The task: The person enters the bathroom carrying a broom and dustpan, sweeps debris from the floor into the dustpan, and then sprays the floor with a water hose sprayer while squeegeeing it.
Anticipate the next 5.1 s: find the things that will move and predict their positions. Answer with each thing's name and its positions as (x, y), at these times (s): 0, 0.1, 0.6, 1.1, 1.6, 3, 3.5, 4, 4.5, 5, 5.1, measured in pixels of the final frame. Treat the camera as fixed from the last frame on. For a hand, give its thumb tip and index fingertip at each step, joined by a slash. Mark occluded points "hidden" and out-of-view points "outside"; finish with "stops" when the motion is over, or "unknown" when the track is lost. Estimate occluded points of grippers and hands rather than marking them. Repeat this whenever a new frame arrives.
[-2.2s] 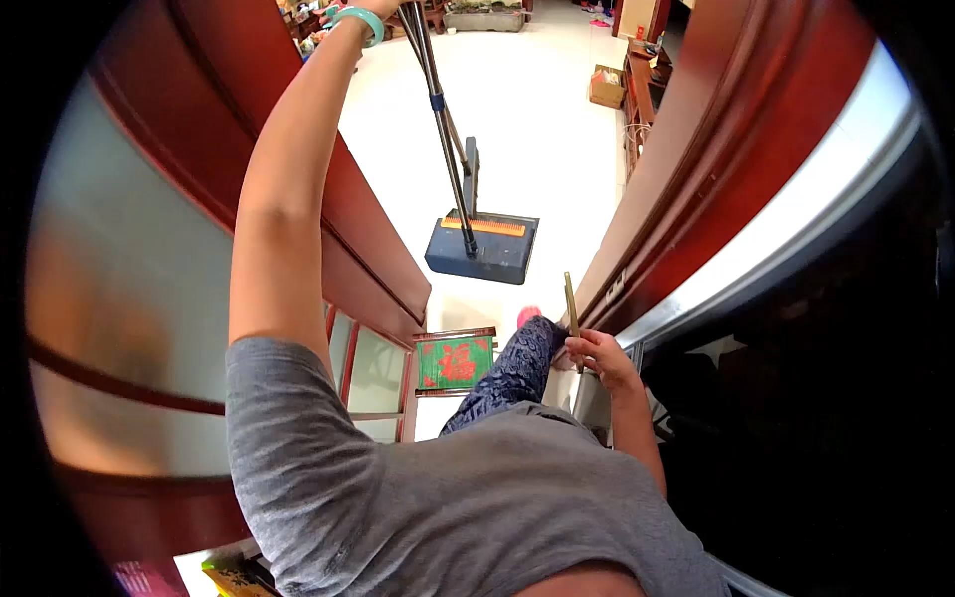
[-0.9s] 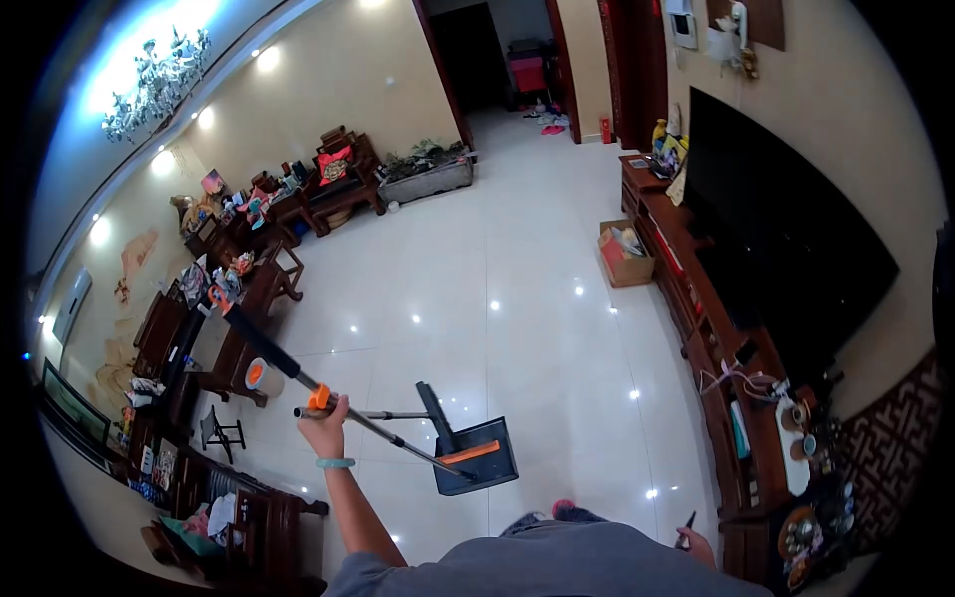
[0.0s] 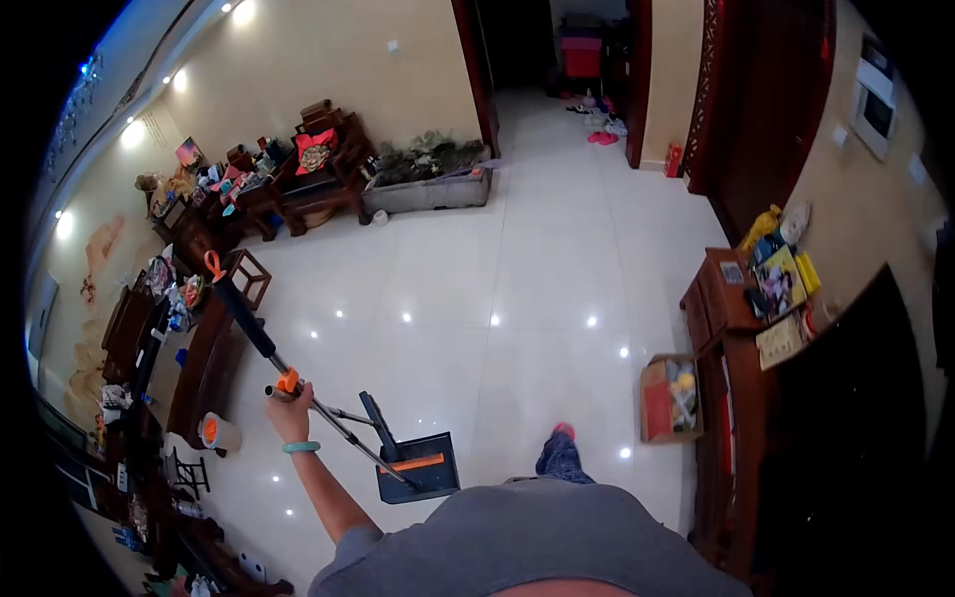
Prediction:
dark dustpan with long handle and orange trim: (416, 469) (438, 412) (533, 191) (572, 113) (567, 86) (525, 47) (498, 26) (496, 49) (497, 54) (468, 82) (460, 88)
broom with black head and metal handle: (378, 424) (400, 370) (510, 167) (559, 99) (555, 76) (516, 42) (488, 22) (484, 46) (486, 52) hidden hidden
smartphone: hidden hidden hidden hidden (645, 133) hidden hidden (526, 52) (514, 51) (460, 43) (451, 45)
left hand: (307, 390)/(299, 391) (329, 334)/(324, 340) (471, 147)/(466, 149) (532, 83)/(528, 84) (539, 64)/(535, 66) (507, 34)/(504, 36) (477, 17)/(475, 19) (471, 41)/(469, 42) (472, 47)/(470, 47) (435, 76)/(433, 77) (425, 83)/(422, 84)
right hand: (646, 547)/(650, 533) (657, 505)/(660, 493) (672, 266)/(674, 270) (667, 184)/(669, 188) (643, 135)/(647, 139) (567, 66)/(567, 68) (543, 43)/(543, 44) (527, 54)/(525, 56) (515, 54)/(514, 56) (460, 46)/(457, 48) (450, 48)/(447, 50)

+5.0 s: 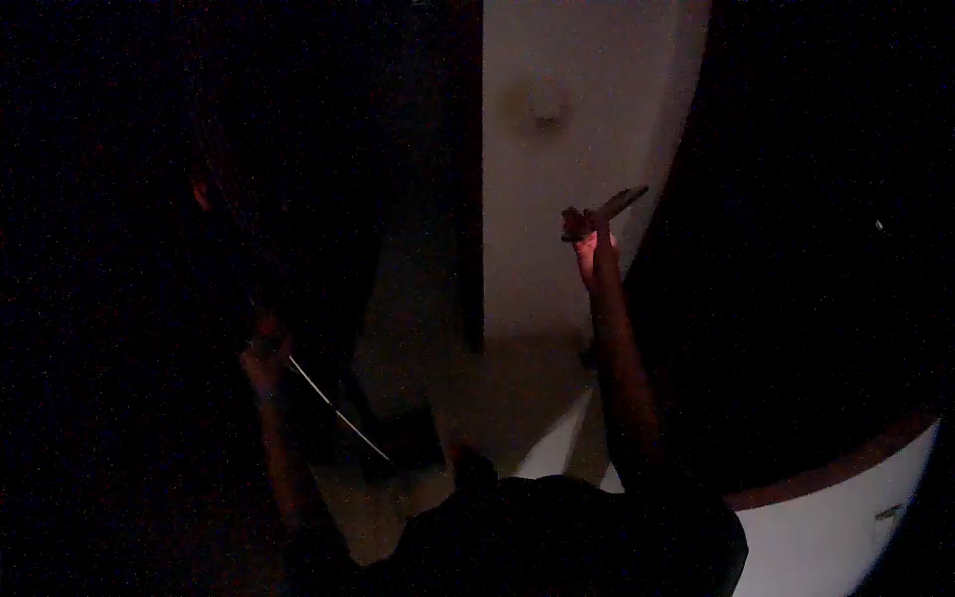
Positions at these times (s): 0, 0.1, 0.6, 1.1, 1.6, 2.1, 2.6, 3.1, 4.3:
dark dustpan with long handle and orange trim: (400, 443) (346, 445) (122, 429) (501, 458) (705, 495) (735, 491) (734, 442) (762, 405) (618, 200)
broom with black head and metal handle: hidden hidden hidden (487, 410) (705, 445) (742, 448) (758, 401) (783, 352) (568, 106)
smartphone: (613, 206) (554, 192) (130, 300) (768, 418) (716, 587) (745, 549) (825, 419) (854, 396) hidden
left hand: (288, 331)/(273, 331) (240, 334)/(229, 334) (88, 377)/(86, 373) (422, 361)/(414, 358) (710, 395)/(702, 387) (777, 382)/(772, 379) (783, 351)/(780, 357) (785, 272)/(780, 271) (556, 79)/(534, 79)
right hand: (597, 219)/(583, 217) (533, 204)/(522, 203) (130, 308)/(134, 296) (725, 421)/(734, 407) (721, 592)/(712, 593) (745, 560)/(740, 565) (820, 426)/(822, 435) (849, 399)/(855, 411) (688, 106)/(658, 100)

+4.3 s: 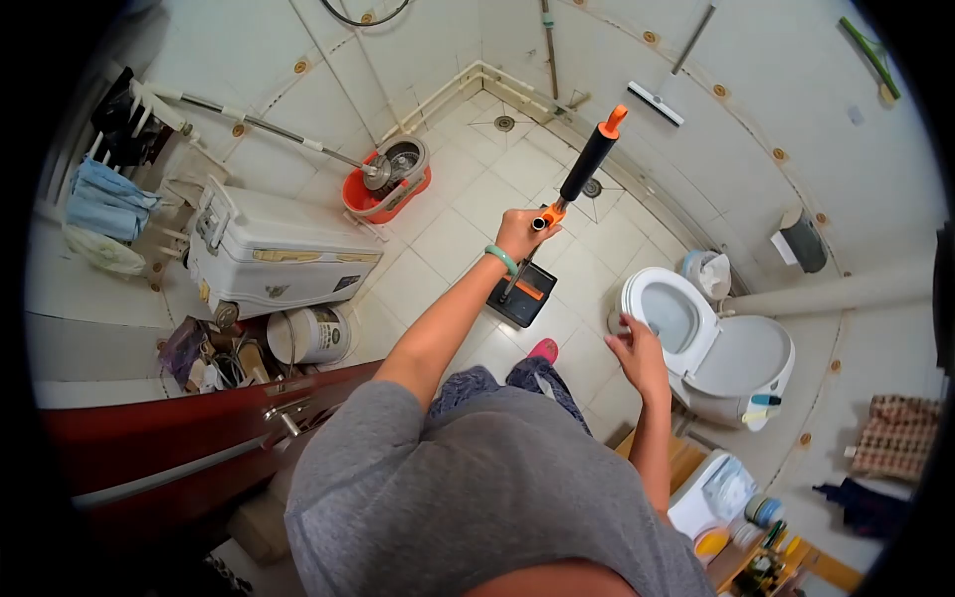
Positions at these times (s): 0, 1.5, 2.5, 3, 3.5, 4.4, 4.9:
dark dustpan with long handle and orange trim: (522, 294) (549, 191) (551, 160) (552, 161) (558, 170) stops
broom with black head and metal handle: (534, 239) (495, 152) (483, 138) (481, 139) (494, 157) (500, 133) (500, 133)
left hand: (558, 226)/(553, 215) (472, 66)/(471, 64) (468, 24)/(469, 22) (482, 31)/(480, 30) (511, 26)/(504, 28) (409, 8)/outside (283, 5)/outside
right hand: (609, 338)/(625, 317) (578, 109)/(580, 106) (601, 43)/(603, 44) (611, 38)/(618, 40) (598, 91)/(606, 92) outside unknown

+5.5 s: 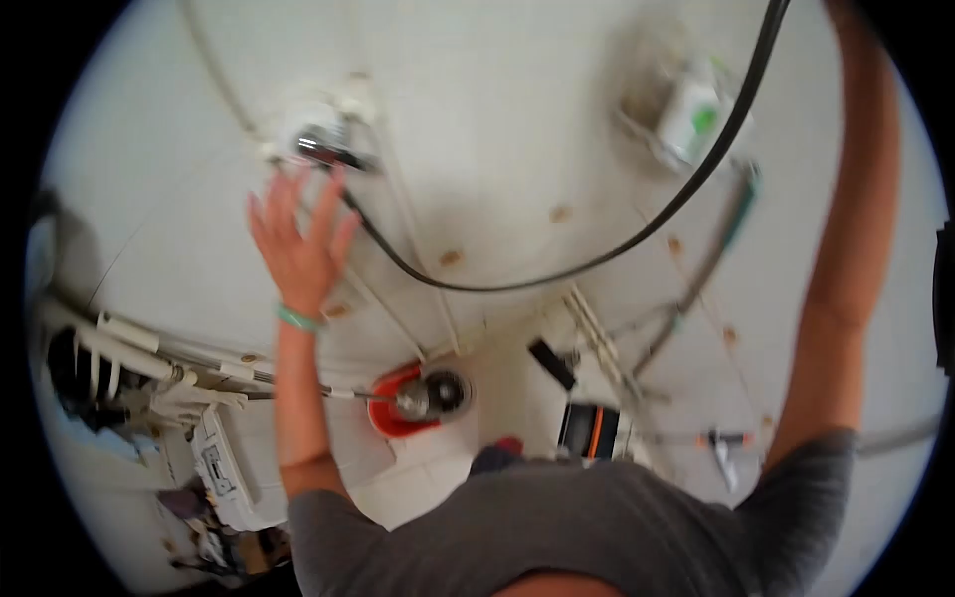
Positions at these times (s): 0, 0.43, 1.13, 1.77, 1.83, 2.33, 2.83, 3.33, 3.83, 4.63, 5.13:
handheld water sprayer with hose: (688, 313) (622, 431) (595, 469) (591, 469) (590, 469) (590, 471) (588, 472) (586, 459) (600, 405) (538, 368) (534, 385)
chrome faucet lever: (334, 154) (353, 139) (340, 130) (341, 137) (337, 135) (330, 130) (325, 128) (397, 195) hidden hidden hidden
left hand: (341, 217)/(333, 181) (351, 143)/(346, 124) (345, 127)/(327, 117) (348, 132)/(330, 118) (345, 132)/(326, 118) (334, 127)/(319, 110) (329, 124)/(316, 107) (447, 298)/(434, 273) (592, 406)/(594, 416) (537, 370)/(536, 366) (533, 385)/(531, 379)

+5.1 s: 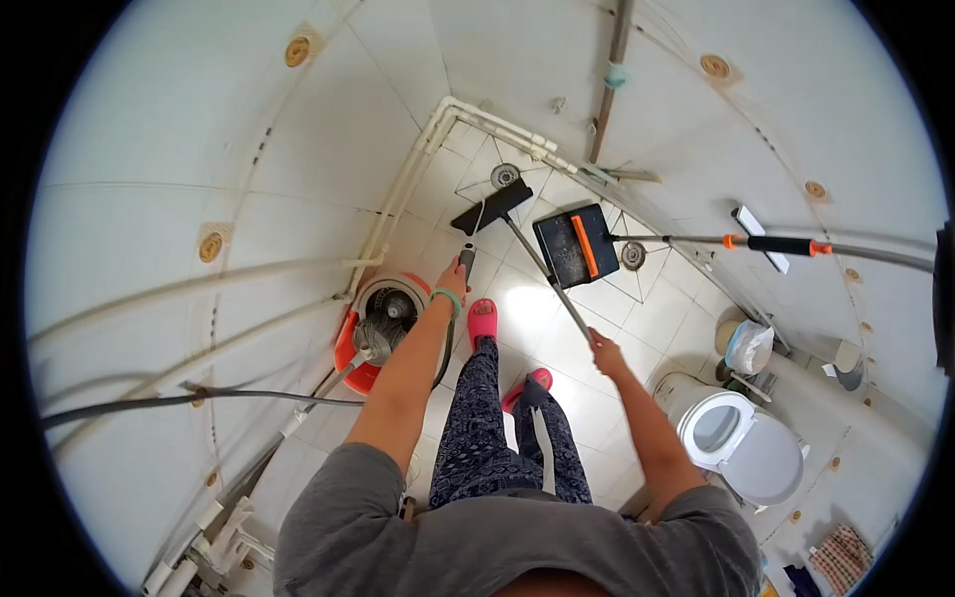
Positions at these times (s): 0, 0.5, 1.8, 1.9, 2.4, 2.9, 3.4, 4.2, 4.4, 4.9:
broom with black head and metal handle: (492, 206) (514, 230) (551, 231) (556, 224) (558, 225) (555, 227) (553, 249) (549, 221) (542, 231) (537, 232)
handheld water sprayer with hose: (466, 263) (508, 283) (552, 279) (551, 278) (551, 276) (547, 277) stops
left hand: (462, 266)/(458, 255) (504, 288)/(498, 274) (547, 284)/(544, 270) (545, 282)/(545, 268) (544, 282)/(544, 266) (542, 281)/(540, 266) stops
right hand: (591, 341)/(589, 328) (589, 386)/(592, 374) (575, 411)/(577, 402) (574, 405)/(576, 396) (570, 407)/(571, 399) (552, 407)/(555, 400) (560, 426)/(566, 416) (532, 404)/(535, 396) (536, 412)/(540, 404) (537, 423)/(543, 414)

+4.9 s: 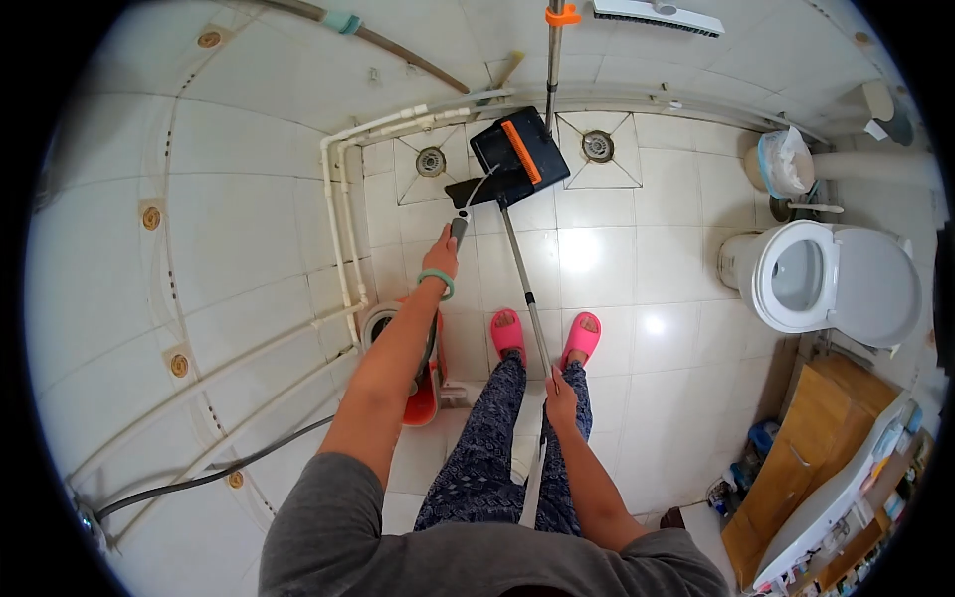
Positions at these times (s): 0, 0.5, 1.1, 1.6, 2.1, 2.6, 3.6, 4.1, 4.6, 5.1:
broom with black head and metal handle: (486, 188) (468, 186) (481, 162) (480, 153) (473, 182) (459, 169) (489, 159) (487, 128) (493, 153) (489, 164)
handheld water sprayer with hose: (458, 230) (459, 234) (462, 232) (453, 227) (447, 233) (445, 224) (478, 202) (481, 201) (482, 200) (486, 217)
left hand: (452, 239)/(447, 226) (453, 244)/(447, 230) (454, 243)/(450, 229) (446, 239)/(441, 224) (442, 241)/(437, 228) (439, 237)/(434, 222) (469, 212)/(465, 197) (472, 212)/(469, 195) (474, 211)/(470, 195) (477, 229)/(472, 212)
right hand: (550, 381)/(555, 368) (549, 367)/(553, 355) (550, 322)/(553, 311) (545, 319)/(549, 308) (553, 349)/(556, 341) (551, 348)/(556, 336) (590, 350)/(592, 337) (577, 316)/(579, 307) (592, 334)/(593, 322) (605, 346)/(606, 333)

